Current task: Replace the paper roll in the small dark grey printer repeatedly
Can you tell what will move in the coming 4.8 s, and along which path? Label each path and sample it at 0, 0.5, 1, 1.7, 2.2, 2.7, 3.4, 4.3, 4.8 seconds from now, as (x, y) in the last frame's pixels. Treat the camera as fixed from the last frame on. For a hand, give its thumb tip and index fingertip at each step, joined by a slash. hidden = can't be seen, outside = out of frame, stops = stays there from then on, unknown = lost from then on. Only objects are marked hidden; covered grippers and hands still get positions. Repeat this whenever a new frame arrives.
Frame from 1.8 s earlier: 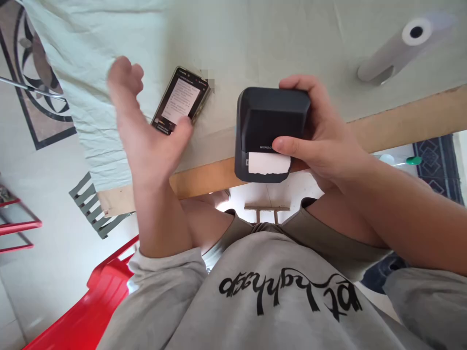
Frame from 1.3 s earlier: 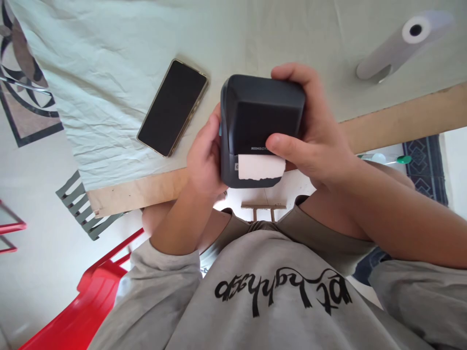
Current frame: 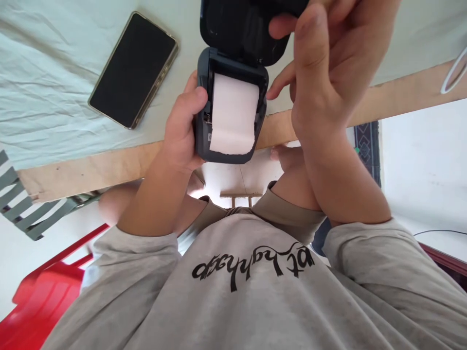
small dark grey printer: (231, 107) (236, 108) (227, 102) (226, 100) (225, 100) (224, 99) (226, 94) (230, 97) (231, 95)
thin white paper roll with wide black core: (235, 105) (239, 117) (365, 30) (295, 66) stops
thick white paper roll with narrow core: (346, 38) (346, 38) (346, 38) (346, 38) (354, 32) (309, 57) (229, 102) (234, 102) hidden
left hand: (205, 82)/(221, 76) (215, 88)/(227, 79) (202, 77)/(218, 76) (199, 71)/(216, 73) unknown
right hand: outside/(323, 22) (241, 119)/(239, 102) (365, 23)/(325, 33) (280, 82)/(299, 34) (333, 53)/(345, 17) unknown

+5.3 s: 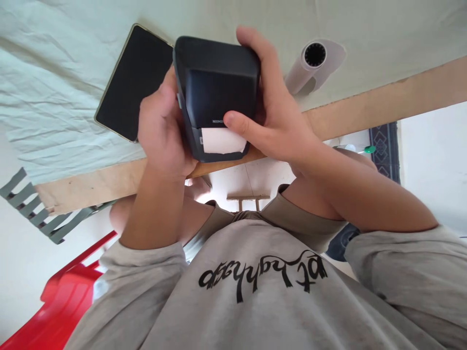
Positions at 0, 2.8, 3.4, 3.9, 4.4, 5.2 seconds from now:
thin white paper roll with wide black core: (308, 67) (308, 67) (304, 67) (324, 22) (217, 71) (220, 111)
thick white paper roll with narrow core: hidden (412, 12) (388, 30) stops
left hand: (169, 71)/(208, 68) (184, 72)/(207, 75) (184, 73)/(209, 74) (186, 84)/(206, 84) (184, 89)/(199, 84) (196, 110)/(195, 68)
right hand: (226, 119)/(230, 38) (363, 46)/(394, 7) (281, 97)/(292, 41) (323, 58)/outside (236, 82)/(202, 58) (231, 126)/(226, 133)

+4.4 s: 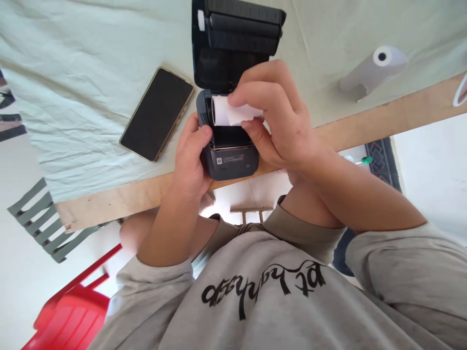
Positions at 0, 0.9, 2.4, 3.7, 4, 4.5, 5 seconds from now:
small dark grey printer: (228, 128) (229, 129) (234, 132) (237, 127) (234, 128) (243, 136) (237, 133)
thin white paper roll with wide black core: (235, 111) (233, 135) hidden (231, 122) (229, 121) (240, 137) (333, 80)
left hand: (205, 121)/(215, 115) (215, 137)/(212, 102) (220, 131)/(224, 111) (214, 126)/(224, 107) (215, 129)/(226, 109) (224, 141)/(238, 116) (217, 129)/(227, 106)
right hand: (250, 117)/(225, 103) (243, 149)/(239, 155) (243, 148)/(238, 92) (292, 68)/(265, 96) (255, 105)/(253, 97) (257, 140)/(237, 116) (346, 62)/(307, 65)

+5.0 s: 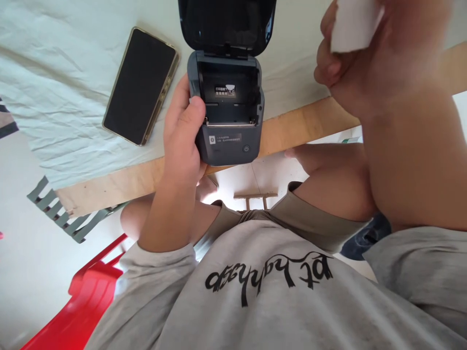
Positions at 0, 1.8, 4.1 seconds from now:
thin white paper roll with wide black core: (356, 21) hidden (311, 32)
left hand: (197, 98)/(211, 68) (195, 95)/(216, 69) (229, 160)/(194, 59)

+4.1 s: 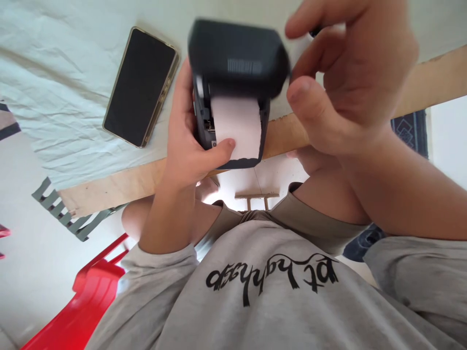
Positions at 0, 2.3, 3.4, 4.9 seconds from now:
left hand: (229, 163)/(193, 60) (175, 86)/(212, 88) unknown
right hand: (288, 89)/(274, 43) (246, 136)/(232, 46) (237, 132)/(236, 33) unknown

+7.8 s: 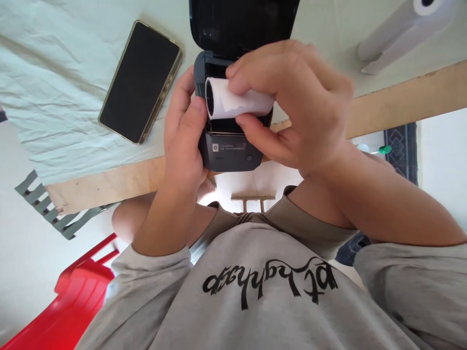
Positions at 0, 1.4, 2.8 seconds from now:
thin white paper roll with wide black core: (238, 99) (241, 114) hidden
left hand: (213, 95)/(216, 81) (231, 160)/(204, 58) (191, 96)/(222, 64)
right hand: (248, 113)/(229, 86) (288, 94)/(279, 47) (252, 129)/(243, 58)

